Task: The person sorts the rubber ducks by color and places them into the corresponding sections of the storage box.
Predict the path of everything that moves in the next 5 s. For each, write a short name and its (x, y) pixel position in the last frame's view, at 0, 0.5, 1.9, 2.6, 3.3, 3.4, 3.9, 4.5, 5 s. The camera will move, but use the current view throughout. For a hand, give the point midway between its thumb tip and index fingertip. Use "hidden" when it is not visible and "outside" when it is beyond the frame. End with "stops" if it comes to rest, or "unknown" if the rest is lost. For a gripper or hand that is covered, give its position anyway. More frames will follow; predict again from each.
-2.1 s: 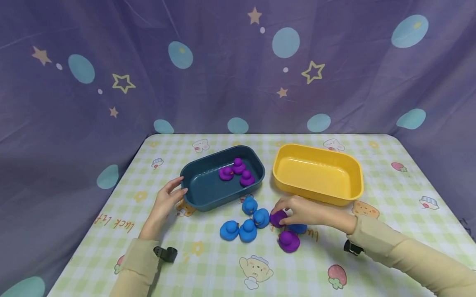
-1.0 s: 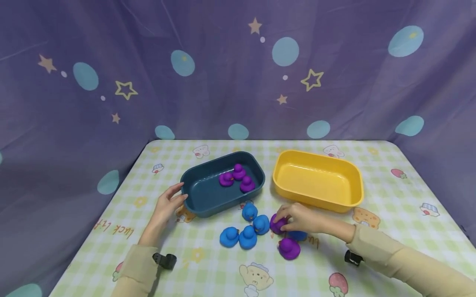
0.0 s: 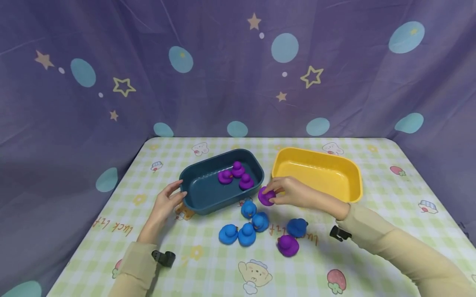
purple rubber duck: (266, 196) (257, 187) (238, 181) (232, 186) stops
right hand: (261, 199) (252, 188) (230, 180) (226, 184) (225, 188) (225, 187) (225, 188) (224, 183) (229, 185)

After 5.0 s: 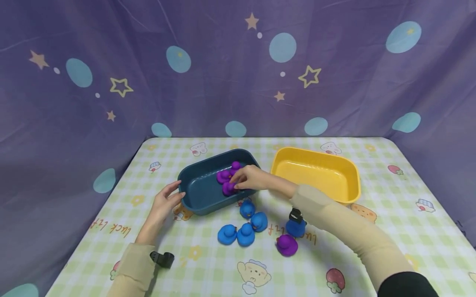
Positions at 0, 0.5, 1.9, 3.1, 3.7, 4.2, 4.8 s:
purple rubber duck: (287, 245) (287, 245) (287, 245) (287, 245) (287, 245) (286, 245) (280, 237)
right hand: (228, 185) (235, 188) (258, 217) (275, 243) (277, 245) (277, 245) (272, 235)

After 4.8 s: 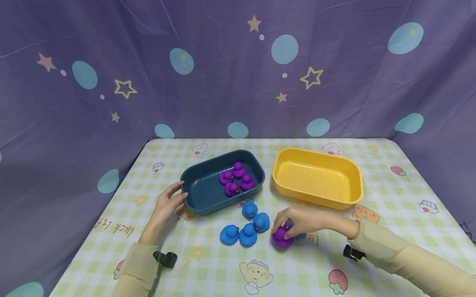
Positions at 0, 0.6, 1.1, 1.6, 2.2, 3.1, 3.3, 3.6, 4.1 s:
purple rubber duck: (283, 238) (277, 230) (269, 221) (260, 212) (248, 201) (231, 189) (229, 189) (225, 188) (220, 189)
right hand: (274, 236) (267, 228) (259, 219) (251, 210) (238, 199) (222, 186) (219, 185) (215, 184) (210, 186)

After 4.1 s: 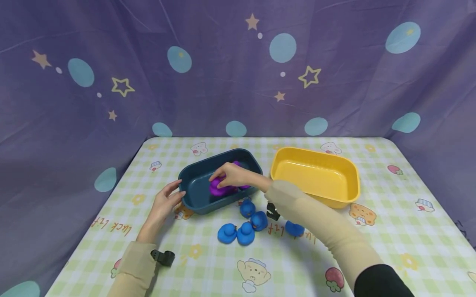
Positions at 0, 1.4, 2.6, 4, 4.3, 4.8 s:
left hand: (178, 185) (177, 185) (175, 183) (215, 201) (222, 213) (226, 223)
right hand: (208, 185) (204, 190) (227, 179) (320, 170) (332, 170) (347, 175)

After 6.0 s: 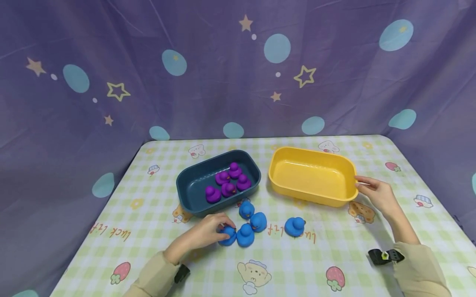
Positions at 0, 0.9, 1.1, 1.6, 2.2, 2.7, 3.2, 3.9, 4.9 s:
blue rubber duck: (227, 236) (227, 226) (229, 221) (236, 209) (248, 196) (259, 185) (272, 176) (283, 168) (288, 167)
left hand: (228, 233) (227, 222) (228, 218) (234, 207) (246, 194) (258, 181) (271, 172) (283, 165) (288, 163)

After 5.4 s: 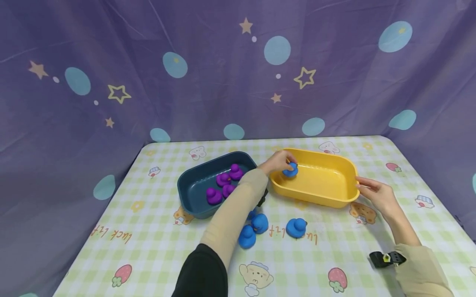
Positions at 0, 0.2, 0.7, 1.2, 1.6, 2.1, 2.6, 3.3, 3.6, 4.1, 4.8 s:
left hand: (290, 166) (290, 167) (290, 168) (291, 166) (293, 165) (292, 169) (291, 179) (293, 202) (296, 209) (298, 218) (297, 223)

